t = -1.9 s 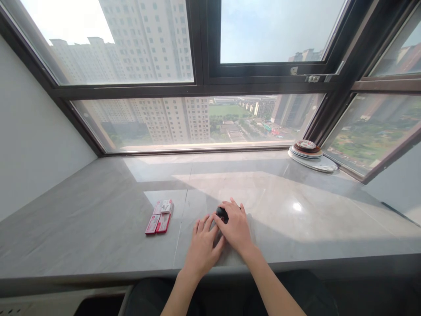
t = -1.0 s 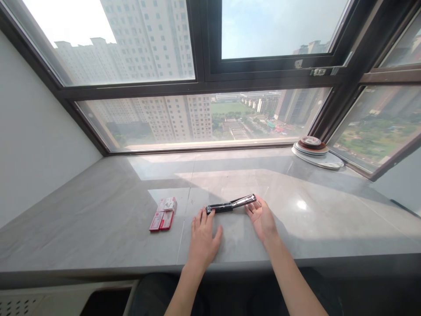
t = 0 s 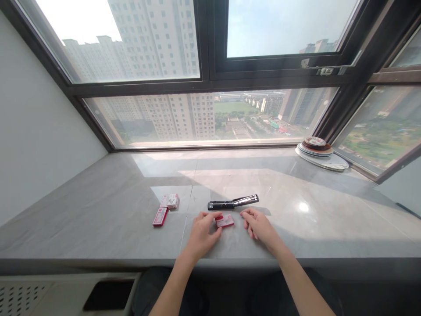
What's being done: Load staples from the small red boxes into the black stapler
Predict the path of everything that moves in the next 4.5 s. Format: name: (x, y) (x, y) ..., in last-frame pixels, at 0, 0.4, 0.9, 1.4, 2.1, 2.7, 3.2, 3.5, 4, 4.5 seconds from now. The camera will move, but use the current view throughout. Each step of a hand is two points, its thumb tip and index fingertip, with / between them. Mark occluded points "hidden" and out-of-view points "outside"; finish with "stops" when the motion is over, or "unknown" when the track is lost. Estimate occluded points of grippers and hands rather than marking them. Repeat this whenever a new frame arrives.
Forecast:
black stapler: (232, 204) (232, 204) (232, 204) (232, 204) (232, 204) (226, 209) (224, 210) (226, 210) (231, 209) (219, 209)
small red staple box: (225, 221) (229, 221) (234, 220) (225, 222) (230, 224) stops
left hand: (217, 229)/(223, 214) (224, 228)/(224, 212) (222, 227)/(223, 212) (221, 227)/(223, 212) (214, 216)/(217, 213) (221, 217)/(220, 211) (222, 216)/(219, 211) (221, 216)/(220, 209) (222, 216)/(221, 209) (220, 215)/(219, 203)
right hand: (242, 213)/(241, 216) (233, 217)/(239, 225) (239, 216)/(240, 216) (230, 218)/(229, 219) (230, 228)/(228, 218) (224, 209)/(222, 208) (228, 209)/(229, 211) (226, 218)/(223, 212) (241, 199)/(242, 199) (220, 211)/(220, 206)

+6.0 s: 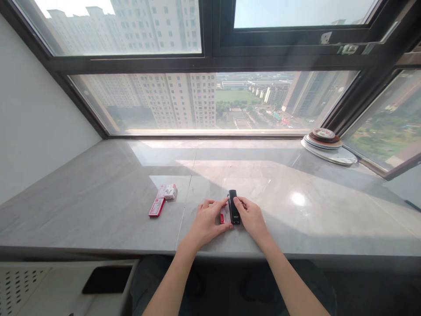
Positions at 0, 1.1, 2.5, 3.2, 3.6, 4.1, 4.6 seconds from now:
small red staple box: (225, 215) (226, 221) (226, 221) (226, 221) (226, 221) (226, 221) (229, 227)
small red staple box: (157, 207) (157, 206) (160, 194) (206, 215) (226, 213) stops
small red staple box: (161, 191) (161, 191) (163, 197) (207, 223) (227, 219) stops
small white patterned box: (170, 191) (170, 191) (170, 191) (170, 191) (170, 191) (171, 191) (225, 197)
left hand: (231, 226)/(231, 199) (163, 205)/(148, 199) (158, 197)/(160, 187) (209, 228)/(210, 209) (234, 229)/(232, 205) (171, 183)/(170, 185) (222, 192)/(225, 195)
right hand: (237, 199)/(233, 203) (237, 200)/(237, 197) (242, 199)/(237, 197) (240, 201)/(237, 198) (238, 203)/(235, 203) (235, 230)/(241, 205) (231, 228)/(229, 211)

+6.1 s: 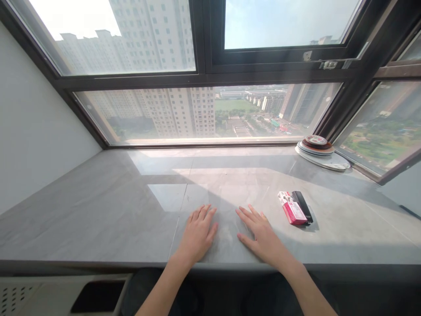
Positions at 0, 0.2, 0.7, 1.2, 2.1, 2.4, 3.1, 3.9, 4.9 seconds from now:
left hand: (215, 224)/(218, 211) (216, 233)/(217, 214) (217, 229)/(216, 211) (216, 230)/(215, 211) (221, 229)/(218, 209) stops

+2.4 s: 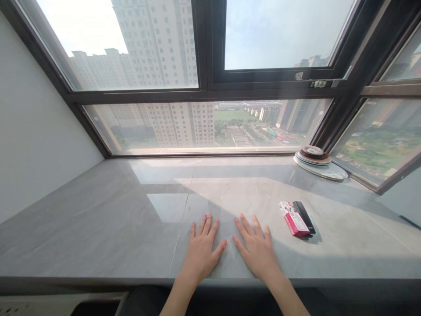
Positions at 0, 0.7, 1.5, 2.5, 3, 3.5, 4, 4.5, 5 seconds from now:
black stapler: (305, 218) (305, 218) (305, 218) (305, 218) (305, 218) (273, 220) (223, 222) (235, 228) (235, 229)
small red staple box: (297, 223) (297, 223) (297, 223) (297, 223) (297, 223) (264, 225) (204, 227) (187, 212) (174, 228)
small white patterned box: (286, 207) (286, 207) (286, 207) (286, 207) (286, 207) (259, 209) (204, 212) stops
left hand: (224, 240)/(220, 219) (224, 240)/(221, 220) (224, 240)/(222, 220) (224, 240)/(222, 221) (224, 239)/(222, 221) (224, 239)/(223, 221) (210, 225)/(201, 211) (192, 213)/(184, 203) (179, 227)/(173, 217)

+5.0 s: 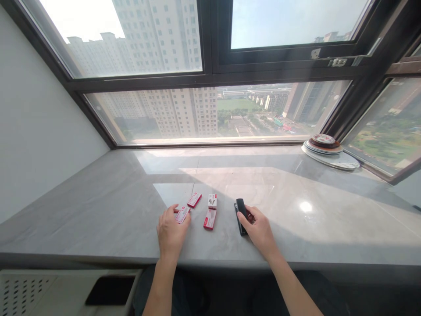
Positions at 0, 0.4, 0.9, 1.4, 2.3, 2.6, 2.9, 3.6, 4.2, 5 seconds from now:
black stapler: (241, 216) (240, 216) (231, 213) (229, 210) (240, 211) (240, 211) (240, 211) (240, 211) (240, 211) (230, 210)
small red staple box: (210, 219) (213, 218) (230, 229) (229, 228) (227, 229) (233, 227) (227, 229) (221, 230) (226, 228) (228, 227)
small white patterned box: (212, 201) (213, 196) (212, 190) stops
left hand: (186, 213)/(180, 204) (217, 215)/(214, 206) (232, 235)/(232, 220) (226, 237)/(228, 219) (222, 237)/(223, 227) (220, 237)/(221, 226) (220, 236)/(222, 226) (219, 235)/(221, 227) (217, 226)/(220, 223) (229, 234)/(224, 223)
right hand: (241, 213)/(240, 209) (240, 213)/(240, 206) (238, 214)/(229, 206) (227, 204)/(227, 202) (235, 223)/(237, 232) (245, 222)/(247, 226) (227, 216)/(225, 217) (225, 231)/(224, 235) (238, 226)/(240, 234) (229, 208)/(231, 205)

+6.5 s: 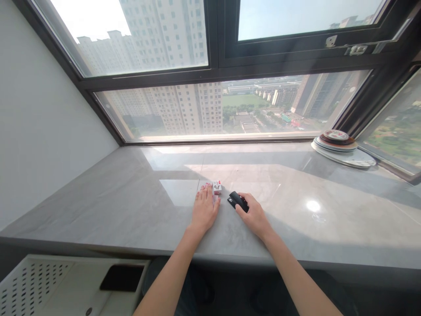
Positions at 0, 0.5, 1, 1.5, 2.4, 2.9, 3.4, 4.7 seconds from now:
black stapler: (238, 203) (239, 206) (198, 205) (187, 202) stops
small white patterned box: (217, 187) (219, 190) (190, 195) (180, 193) (183, 192) stops
left hand: (219, 199)/(214, 184) (226, 202)/(226, 189) (191, 209)/(193, 195) (181, 204)/(185, 191) (185, 207)/(189, 199) (235, 219)/(232, 202) stops
right hand: (240, 205)/(237, 195) (240, 200)/(239, 198) (197, 208)/(195, 204) (187, 203)/(185, 204) (248, 219)/(245, 203) unknown

